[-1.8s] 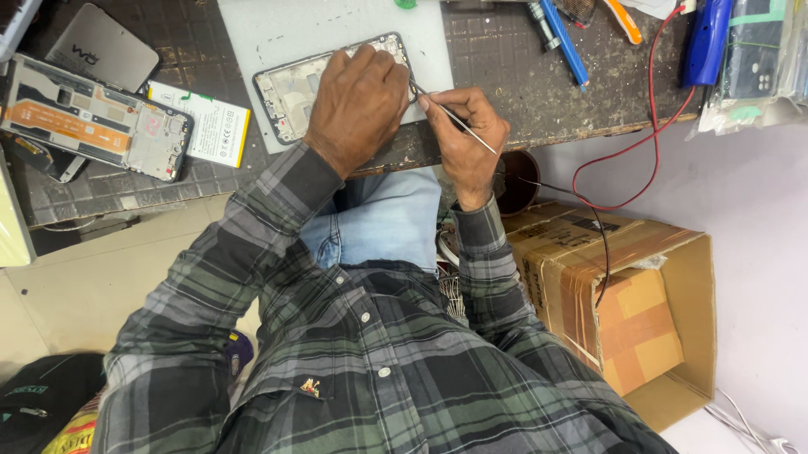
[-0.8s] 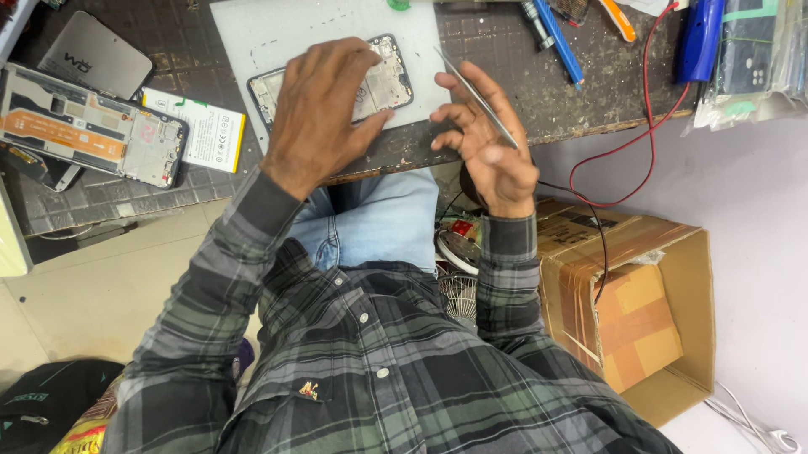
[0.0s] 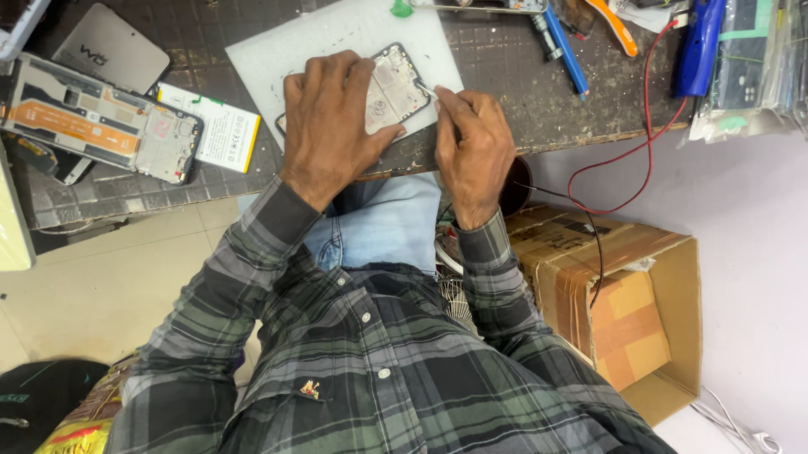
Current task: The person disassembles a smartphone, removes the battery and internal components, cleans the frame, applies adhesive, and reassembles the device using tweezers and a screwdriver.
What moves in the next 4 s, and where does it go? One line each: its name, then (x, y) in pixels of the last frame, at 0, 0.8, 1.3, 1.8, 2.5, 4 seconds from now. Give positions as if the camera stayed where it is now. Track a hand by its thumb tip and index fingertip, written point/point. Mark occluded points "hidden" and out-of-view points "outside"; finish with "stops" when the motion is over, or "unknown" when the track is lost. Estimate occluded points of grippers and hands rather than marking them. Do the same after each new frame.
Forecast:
metal tweezers: (436, 96) (431, 91) (435, 97) (440, 92) (439, 84) (477, 104)
right hand: (439, 105)/(439, 86) (439, 102)/(440, 90) (440, 102)/(435, 92) (434, 94)/(436, 79) (419, 84)/(432, 85) (463, 99)/(464, 83)

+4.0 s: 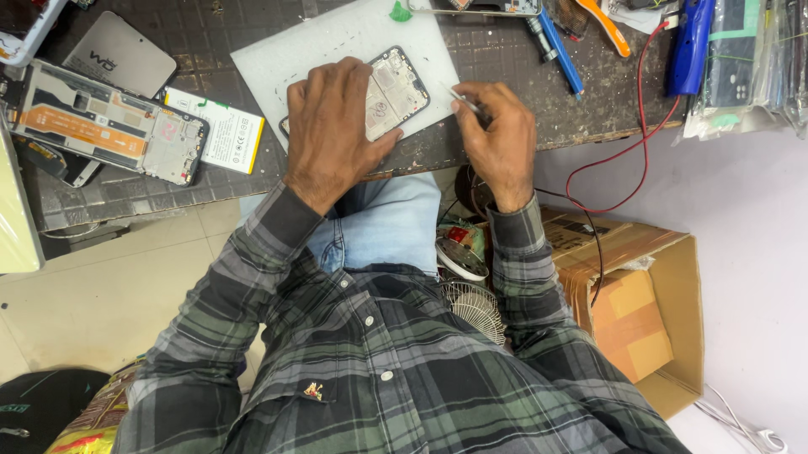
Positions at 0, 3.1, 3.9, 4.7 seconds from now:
metal tweezers: (472, 106) (500, 64) stops
black-edged silver phone frame: (356, 100) (338, 92) stops
blue T-7000 glue tube: hidden outside (420, 167) (415, 170)
left hand: (397, 137)/(366, 69) (334, 187)/(306, 135) (378, 199)/(392, 166) (390, 203)/(404, 168)
right hand: (459, 102)/(460, 86) outside (459, 142)/(451, 115) (435, 157)/(428, 133)

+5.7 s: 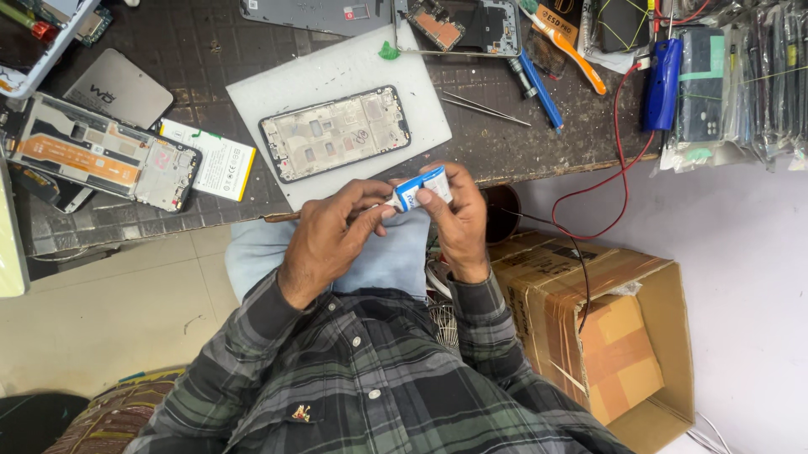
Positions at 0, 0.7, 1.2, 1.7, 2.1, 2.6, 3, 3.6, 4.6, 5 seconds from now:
blue T-7000 glue tube: (420, 190) (446, 136) (438, 138) (436, 138) (434, 137) (437, 138) (444, 135) stops
left hand: (387, 209)/(389, 188) (372, 168)/(343, 94) (380, 168)/(344, 99) stops
right hand: (423, 192)/(425, 172) (444, 138)/(456, 114) (434, 138)/(445, 118) (430, 139)/(442, 120) (431, 140)/(442, 120) (435, 139)/(447, 121) (437, 133)/(448, 114) (435, 134)/(443, 115) (434, 139)/(444, 120) (438, 141)/(449, 122)

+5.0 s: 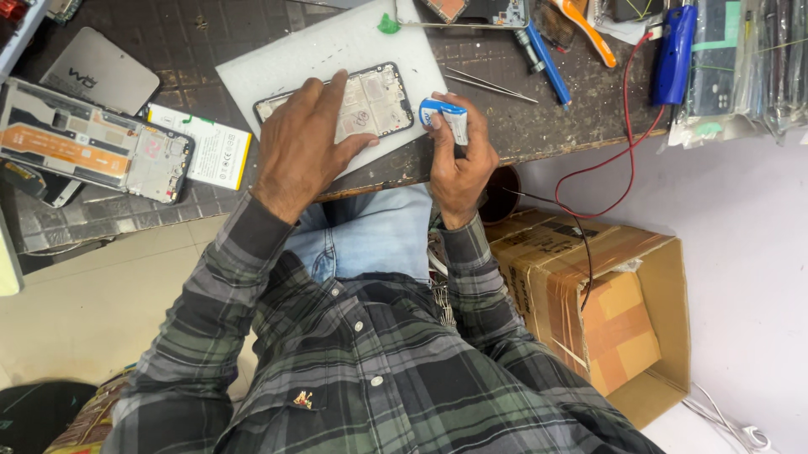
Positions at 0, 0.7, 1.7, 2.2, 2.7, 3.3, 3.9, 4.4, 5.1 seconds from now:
blue T-7000 glue tube: (443, 117) (469, 128) (421, 130) (428, 130) (419, 149) (330, 208) (328, 189) (340, 190) (340, 188)
small white glue cap: hidden hidden hidden hidden hidden hidden (414, 164) (371, 187) (372, 187)
left hand: (376, 147)/(336, 72) (380, 153)/(336, 74) (382, 153)/(337, 74) (381, 152)/(337, 73) (388, 158)/(373, 107) (311, 154)/(331, 183) (378, 185)/(333, 162) (369, 181)/(342, 167) (366, 182)/(341, 167)
right hand: (438, 117)/(449, 97) (466, 126)/(476, 107) (419, 137)/(428, 115) (426, 135)/(438, 112) (418, 155)/(428, 126) (337, 186)/(342, 161) (409, 173)/(410, 149) (370, 196)/(370, 175) unknown

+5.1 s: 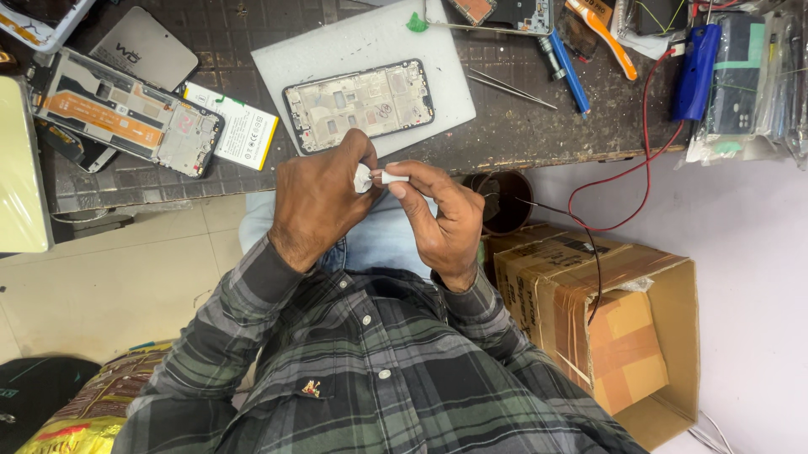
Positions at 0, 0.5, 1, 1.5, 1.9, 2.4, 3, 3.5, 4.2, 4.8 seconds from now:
blue T-7000 glue tube: (362, 180) (363, 182) (362, 181) (364, 181) (368, 186) (381, 185) stops
small white glue cap: (396, 179) (397, 180) (395, 178) (397, 179) (400, 186) (411, 180) (410, 182) (407, 186) (404, 191) (413, 186)
left hand: (388, 176)/(365, 160) (388, 176)/(366, 159) (388, 176)/(366, 159) (385, 176)/(367, 159) (379, 184)/(364, 162) (397, 187)/(381, 164) (396, 181)/(377, 163) (380, 181)/(373, 159) (398, 193)/(383, 166) (399, 188)/(381, 166)

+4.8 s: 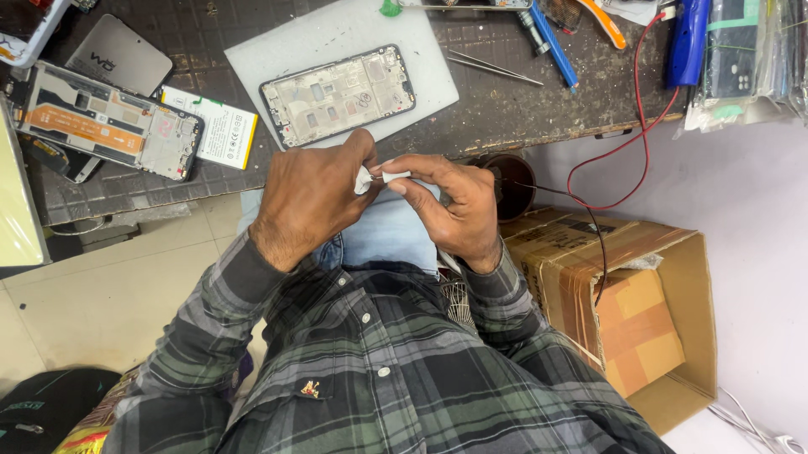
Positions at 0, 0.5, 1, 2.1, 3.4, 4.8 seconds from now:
blue T-7000 glue tube: (362, 182) (361, 183) (364, 186) (361, 180) (196, 14) outside
small white glue cap: (395, 177) (391, 179) (390, 186) (394, 175) outside outside
left hand: (383, 179)/(363, 158) (378, 181)/(358, 157) (381, 188)/(367, 161) (381, 177)/(361, 153) (244, 41)/outside (262, 68)/(221, 27)
right hand: (396, 182)/(392, 163) (392, 186)/(390, 166) (394, 194)/(389, 170) (392, 181)/(390, 162) (563, 21)/outside unknown

